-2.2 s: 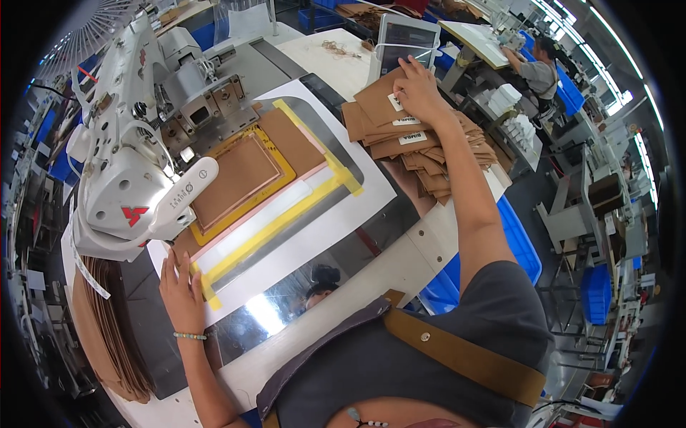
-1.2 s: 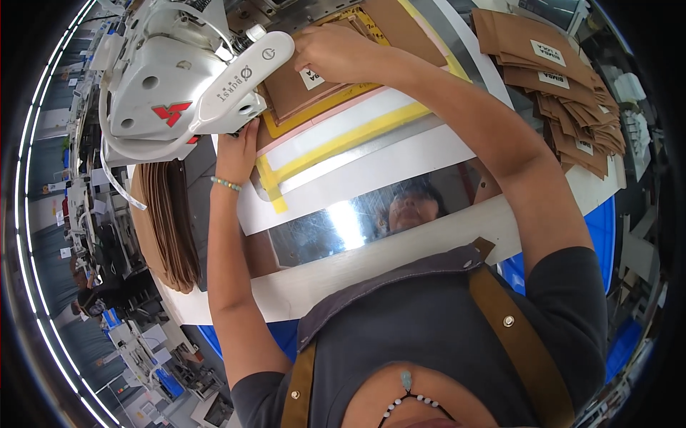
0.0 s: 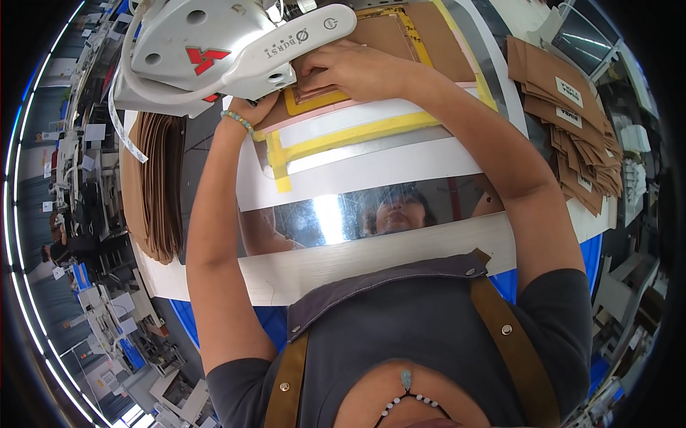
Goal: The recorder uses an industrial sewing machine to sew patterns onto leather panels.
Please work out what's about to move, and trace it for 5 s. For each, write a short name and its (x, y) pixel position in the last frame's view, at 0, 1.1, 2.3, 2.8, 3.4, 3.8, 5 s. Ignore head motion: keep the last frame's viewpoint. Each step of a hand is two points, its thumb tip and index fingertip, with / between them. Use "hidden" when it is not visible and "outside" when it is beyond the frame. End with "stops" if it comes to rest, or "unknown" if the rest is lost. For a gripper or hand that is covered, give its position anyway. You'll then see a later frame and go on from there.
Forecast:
brown leather pocket piece with white label: (341, 66) (350, 55) (366, 111) (364, 104) stops
left hand: (283, 84)/(283, 64) (275, 82)/(278, 64) (249, 163)/(257, 148) (483, 269)/(517, 268) (403, 327)/(408, 291) (415, 316)/(410, 285) (415, 312)/(401, 292)
right hand: (333, 80)/(303, 90) (327, 80)/(307, 87) (339, 105)/(322, 110) (394, 65)/(392, 57) (454, 309)/(445, 292) (431, 285)/(428, 262) (414, 268)/(411, 248)

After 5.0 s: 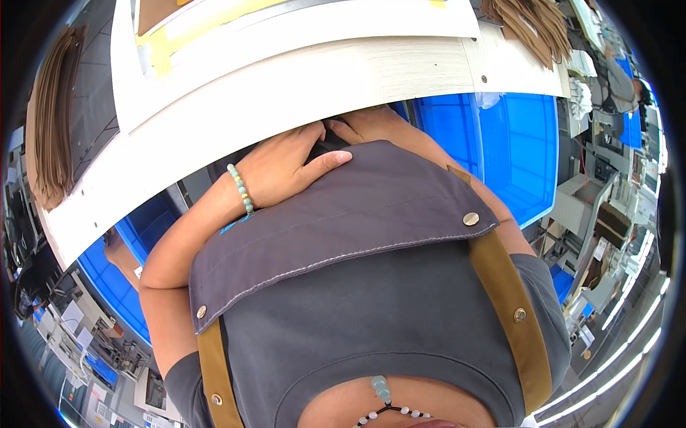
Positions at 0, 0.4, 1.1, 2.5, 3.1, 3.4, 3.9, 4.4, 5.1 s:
brown leather panel: (153, 13) (153, 13) (153, 13) outside outside outside (158, 1) (147, 11) (113, 44)
yellow-taped sewing template: (268, 11) (268, 11) (268, 11) (284, 4) (290, 7) (290, 8) (285, 7) (268, 16) (218, 35)
left hand: (342, 155)/(317, 142) (342, 155)/(317, 143) (267, 155)/(296, 109) outside outside outside outside outside outside
right hand: (332, 123)/(325, 104) (336, 125)/(330, 96) (603, 309)/(589, 330) outside outside outside outside outside outside

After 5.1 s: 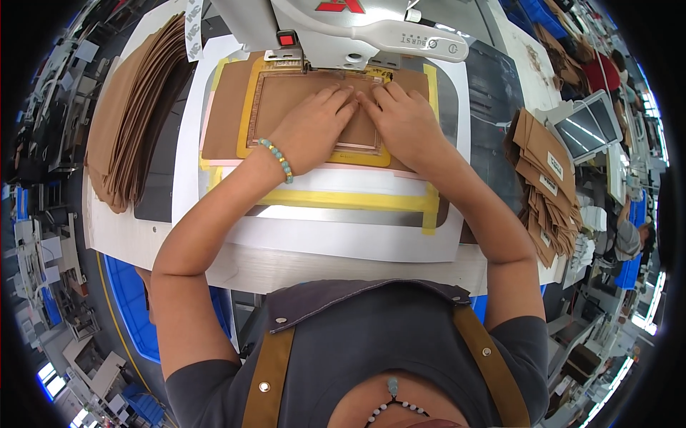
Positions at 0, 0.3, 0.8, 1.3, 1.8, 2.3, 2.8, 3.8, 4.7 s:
brown leather pocket piece with white label: (313, 107) (297, 105) (296, 107) (288, 104) (291, 96) (291, 79) (286, 66) (288, 60) (288, 60)
brown leather panel: (227, 109) (214, 111) (205, 110) (203, 110) (206, 105) (209, 89) (213, 72) stops
yellow-taped sewing template: (319, 168) (303, 167) (293, 167) (291, 165) (292, 158) (292, 136) (297, 108) (390, 114) (390, 114)
left hand: (334, 124)/(353, 99) (327, 119)/(341, 97) (285, 124)/(304, 103) (305, 165)/(324, 134) (307, 155)/(327, 128) (313, 134)/(332, 110) (321, 108)/(331, 87) (183, 87)/(187, 73) (267, 70)/(271, 52)
right hand: (380, 118)/(363, 94) (364, 116)/(352, 94) (386, 131)/(382, 108) (363, 131)/(341, 110) (379, 136)/(361, 118) (405, 108)/(396, 96) (405, 108)/(395, 96) (439, 323)/(437, 311) (433, 307)/(433, 293)

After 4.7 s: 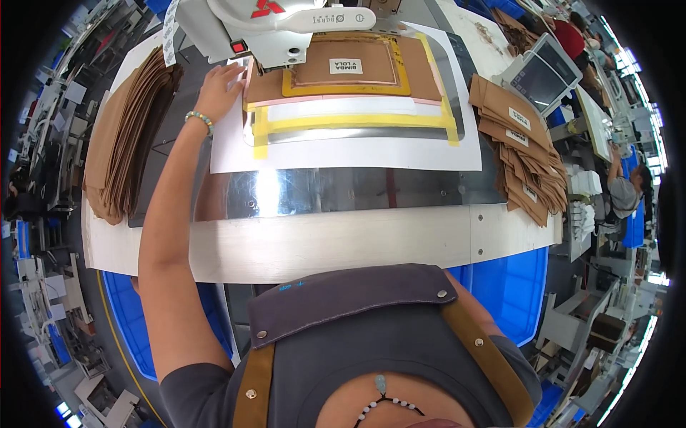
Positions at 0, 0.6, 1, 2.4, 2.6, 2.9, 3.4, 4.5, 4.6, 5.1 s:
brown leather pocket piece with white label: (345, 61) (334, 58) (118, 177) hidden hidden hidden hidden hidden hidden hidden
brown leather panel: (268, 83) (313, 63) (133, 171) (149, 284) (147, 290) stops
small white strip: hidden hidden hidden hidden hidden (325, 106) (325, 106) (326, 103) (327, 104) (336, 90)
left hand: (240, 83)/(242, 68) (256, 59)/(246, 57) (66, 195)/(63, 193) (162, 285)/(145, 281) (139, 281)/(130, 279) (134, 195)/(137, 185) (310, 119)/(305, 102) (309, 112)/(309, 95) (303, 112)/(309, 98) (287, 104)/(295, 95)
right hand: (429, 286)/(426, 273) (467, 277)/(461, 269) (471, 258)/(447, 236) (580, 319)/(563, 326) (423, 151)/(422, 136) (354, 114)/(347, 103) (351, 113)/(344, 104) (349, 104)/(349, 99) (347, 105)/(346, 100) (355, 85)/(350, 85)

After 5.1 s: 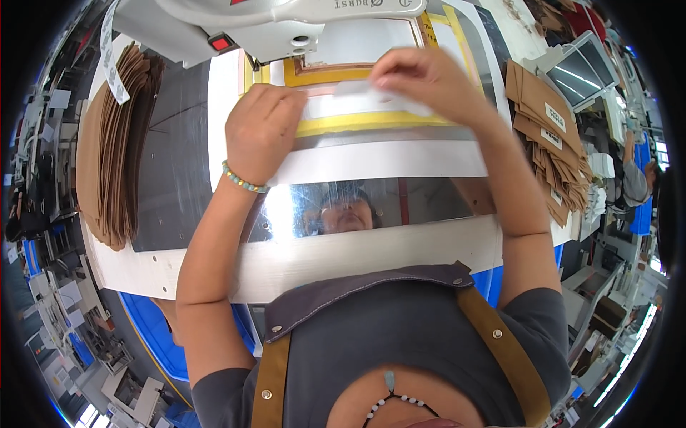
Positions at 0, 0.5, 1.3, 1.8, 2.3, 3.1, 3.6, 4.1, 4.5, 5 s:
brown leather panel: hidden hidden hidden hidden hidden hidden (85, 160) (84, 161) (85, 158) (128, 147)
small white strip: (357, 89) (327, 62) (316, 63) (380, 60) (378, 62) hidden hidden hidden hidden hidden
left hand: (293, 105)/(302, 95) (306, 124)/(286, 86) (308, 121)/(287, 80) (303, 117)/(285, 84) (304, 118)/(287, 84) (310, 114)/(294, 81) (228, 92)/(216, 71) (105, 114)/(108, 108) (106, 103)/(105, 103) (168, 147)/(171, 136)
right hand: (381, 83)/(374, 81) (344, 55)/(342, 53) (327, 63)/(323, 62) (413, 57)/(408, 55) (420, 62)/(417, 64) (370, 61)/(331, 66) (423, 70)/(397, 57) (446, 66)/(431, 58) (444, 68)/(429, 58) (382, 113)/(361, 105)

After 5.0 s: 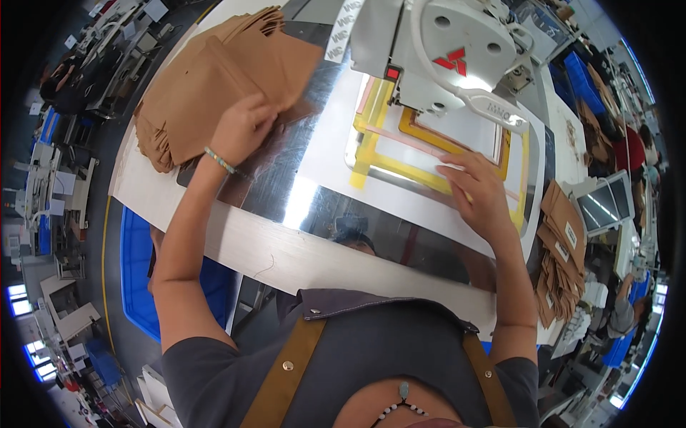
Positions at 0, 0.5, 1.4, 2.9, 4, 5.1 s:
brown leather panel: (244, 91) (292, 116) (313, 113) (447, 122) stops
left hand: (270, 116)/(278, 108) (258, 174)/(265, 162) (212, 160)/(218, 151) (358, 142)/(369, 119) (363, 149)/(372, 122) (353, 142)/(365, 120)
right hand: (455, 182)/(445, 170) (374, 157)/(371, 152) (400, 160)/(399, 157) (506, 207)/(513, 188) (508, 208)/(512, 187) (501, 208)/(510, 187)

